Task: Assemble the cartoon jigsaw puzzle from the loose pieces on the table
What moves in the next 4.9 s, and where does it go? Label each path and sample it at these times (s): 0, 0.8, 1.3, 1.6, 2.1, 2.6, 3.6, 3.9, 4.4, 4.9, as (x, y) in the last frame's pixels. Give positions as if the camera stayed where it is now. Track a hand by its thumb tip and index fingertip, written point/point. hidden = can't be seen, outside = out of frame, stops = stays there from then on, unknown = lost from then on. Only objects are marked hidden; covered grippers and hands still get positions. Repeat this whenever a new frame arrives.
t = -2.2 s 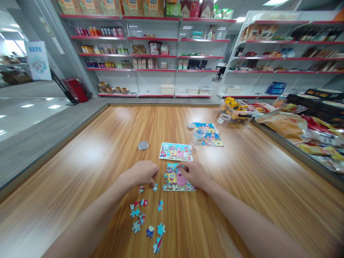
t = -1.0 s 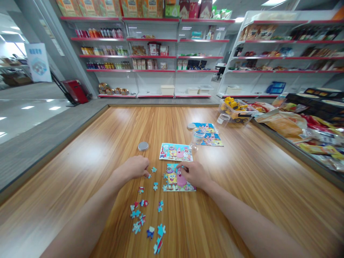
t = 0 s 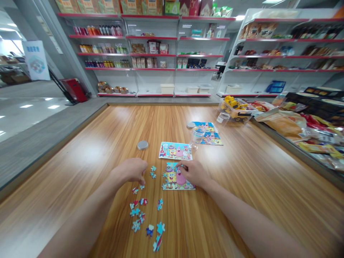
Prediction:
blue patterned jigsaw piece: (153, 175) (159, 180) (161, 179) (162, 178) (160, 181) (157, 174) (162, 175) stops
left hand: (144, 185)/(142, 175) (156, 183)/(159, 177) (159, 181)/(164, 175) (160, 179)/(161, 177) (161, 177)/(157, 174) (156, 179)/(157, 171) (161, 178)/(162, 173) (159, 176)/(165, 169) (152, 175)/(162, 175) (149, 166)/(156, 167)

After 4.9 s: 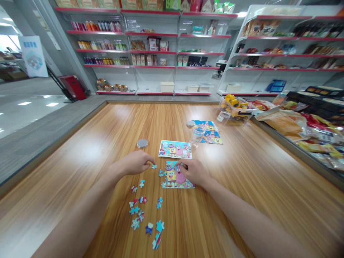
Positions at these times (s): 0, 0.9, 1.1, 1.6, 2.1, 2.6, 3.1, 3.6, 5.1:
small turquoise jigsaw piece: (154, 167) (148, 171) (148, 170) (148, 170) (146, 178) (141, 180) stops
left hand: (149, 165)/(155, 166) (145, 170)/(147, 168) (144, 168)/(150, 169) (144, 168)/(151, 170) (142, 182)/(142, 178) (139, 185)/(135, 181) (143, 184)/(142, 184) (155, 175)/(162, 172) (147, 231)/(144, 218)

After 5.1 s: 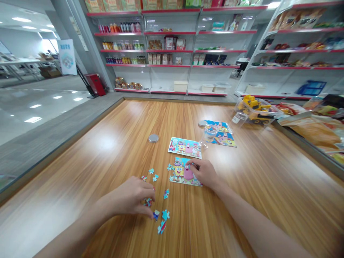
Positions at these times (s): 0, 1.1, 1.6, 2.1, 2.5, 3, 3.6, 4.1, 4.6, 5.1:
blue jigsaw piece with pink marks: (166, 194) (161, 168) (167, 159) stops
left hand: (153, 217)/(151, 205) (158, 165)/(162, 167) (166, 160)/(167, 159) (166, 158)/(169, 158) (162, 150)/(163, 151) (165, 157)/(169, 159) (165, 160)/(168, 161) (166, 159)/(169, 159) (167, 162)/(168, 162) (167, 160)/(167, 157)

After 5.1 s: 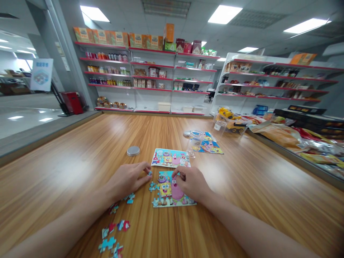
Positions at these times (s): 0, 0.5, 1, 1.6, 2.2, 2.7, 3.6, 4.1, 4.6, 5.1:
blue jigsaw piece with pink marks: (150, 173) (157, 179) stops
left hand: (151, 176)/(150, 171) (154, 183)/(156, 184) (150, 184)/(157, 187) (151, 184)/(158, 186) (150, 183)/(159, 186) (150, 184)/(159, 187) (149, 187)/(158, 189) (149, 188)/(158, 193) (148, 187)/(158, 189) (152, 183)/(159, 185)

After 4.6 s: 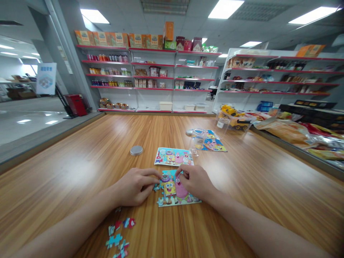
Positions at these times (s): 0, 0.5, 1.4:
left hand: (152, 186)/(162, 188) (155, 181)/(162, 183) (142, 199)/(143, 200)

